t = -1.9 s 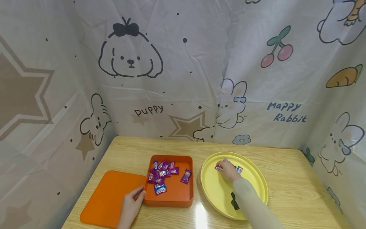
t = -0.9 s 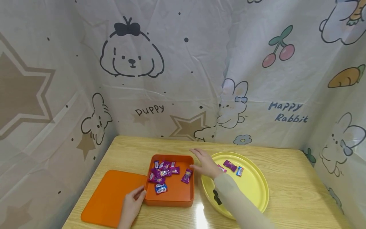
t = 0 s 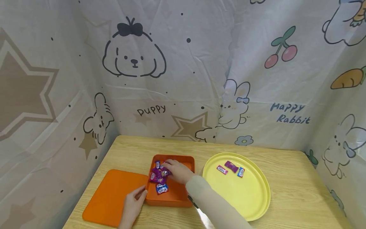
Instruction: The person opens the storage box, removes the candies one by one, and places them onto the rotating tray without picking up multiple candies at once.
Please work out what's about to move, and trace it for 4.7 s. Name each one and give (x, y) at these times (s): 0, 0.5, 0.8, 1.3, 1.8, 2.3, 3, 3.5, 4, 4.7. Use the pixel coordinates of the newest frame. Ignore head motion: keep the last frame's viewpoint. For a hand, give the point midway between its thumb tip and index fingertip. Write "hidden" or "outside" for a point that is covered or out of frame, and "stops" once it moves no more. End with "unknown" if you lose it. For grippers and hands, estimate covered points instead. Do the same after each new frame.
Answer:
purple wrapped candy: (165, 173) (163, 174) (163, 175) (164, 178) (164, 178) (165, 171) (194, 161) (227, 161) (247, 171) (249, 175)
right hand: (162, 168) (159, 173) (160, 175) (162, 179) (164, 181) (162, 175) (189, 161) (220, 160) (239, 170) (242, 175)

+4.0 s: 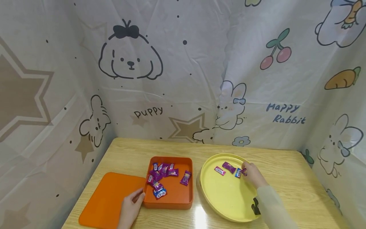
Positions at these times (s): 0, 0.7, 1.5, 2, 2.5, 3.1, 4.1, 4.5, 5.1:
purple wrapped candy: (244, 171) (246, 176) (248, 179) stops
right hand: (237, 171) (239, 176) (229, 160) (203, 156) (181, 161) (175, 172) (177, 174) (177, 174) (179, 167)

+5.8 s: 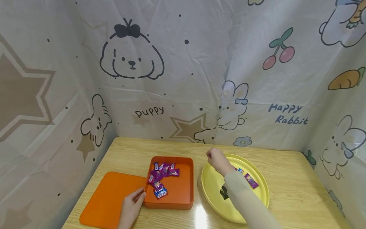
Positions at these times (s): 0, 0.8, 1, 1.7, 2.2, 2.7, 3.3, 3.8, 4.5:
purple wrapped candy: (209, 156) (211, 171) (210, 176) stops
right hand: (207, 156) (208, 173) (206, 176) (203, 172) (186, 162) (168, 170) (157, 187) (157, 192) (159, 195)

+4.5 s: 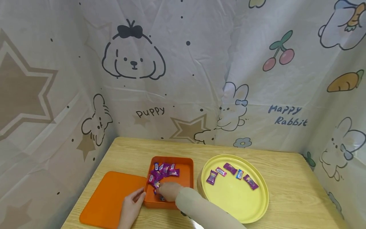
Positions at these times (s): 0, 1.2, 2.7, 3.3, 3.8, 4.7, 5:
blue wrapped candy: (162, 198) (165, 194) (224, 179) (224, 180) (224, 179) hidden hidden
right hand: (158, 195) (162, 192) (219, 177) (219, 179) (219, 178) (196, 158) (183, 158)

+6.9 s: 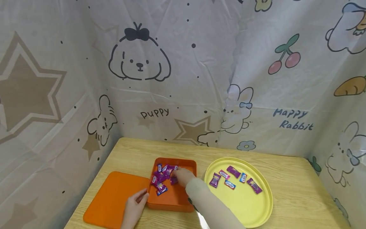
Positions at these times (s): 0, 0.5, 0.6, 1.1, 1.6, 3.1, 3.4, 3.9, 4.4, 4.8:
purple wrapped candy: (174, 180) (173, 179) (173, 176) (185, 167) (214, 167) (242, 187) stops
right hand: (172, 176) (172, 177) (171, 175) (181, 167) (207, 166) (237, 185) (237, 185) (231, 175) (207, 159) (187, 161)

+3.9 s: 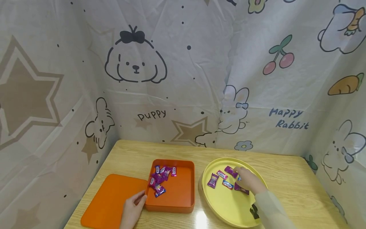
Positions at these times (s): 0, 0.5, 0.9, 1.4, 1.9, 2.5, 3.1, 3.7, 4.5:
pink wrapped candy with white label: (174, 171) (174, 171) (174, 171) (174, 171) (174, 170) (173, 170) hidden hidden (184, 167)
right hand: (229, 175) (205, 160) (184, 162) (170, 170) (169, 173) (170, 175) (174, 176) (175, 175) (181, 164)

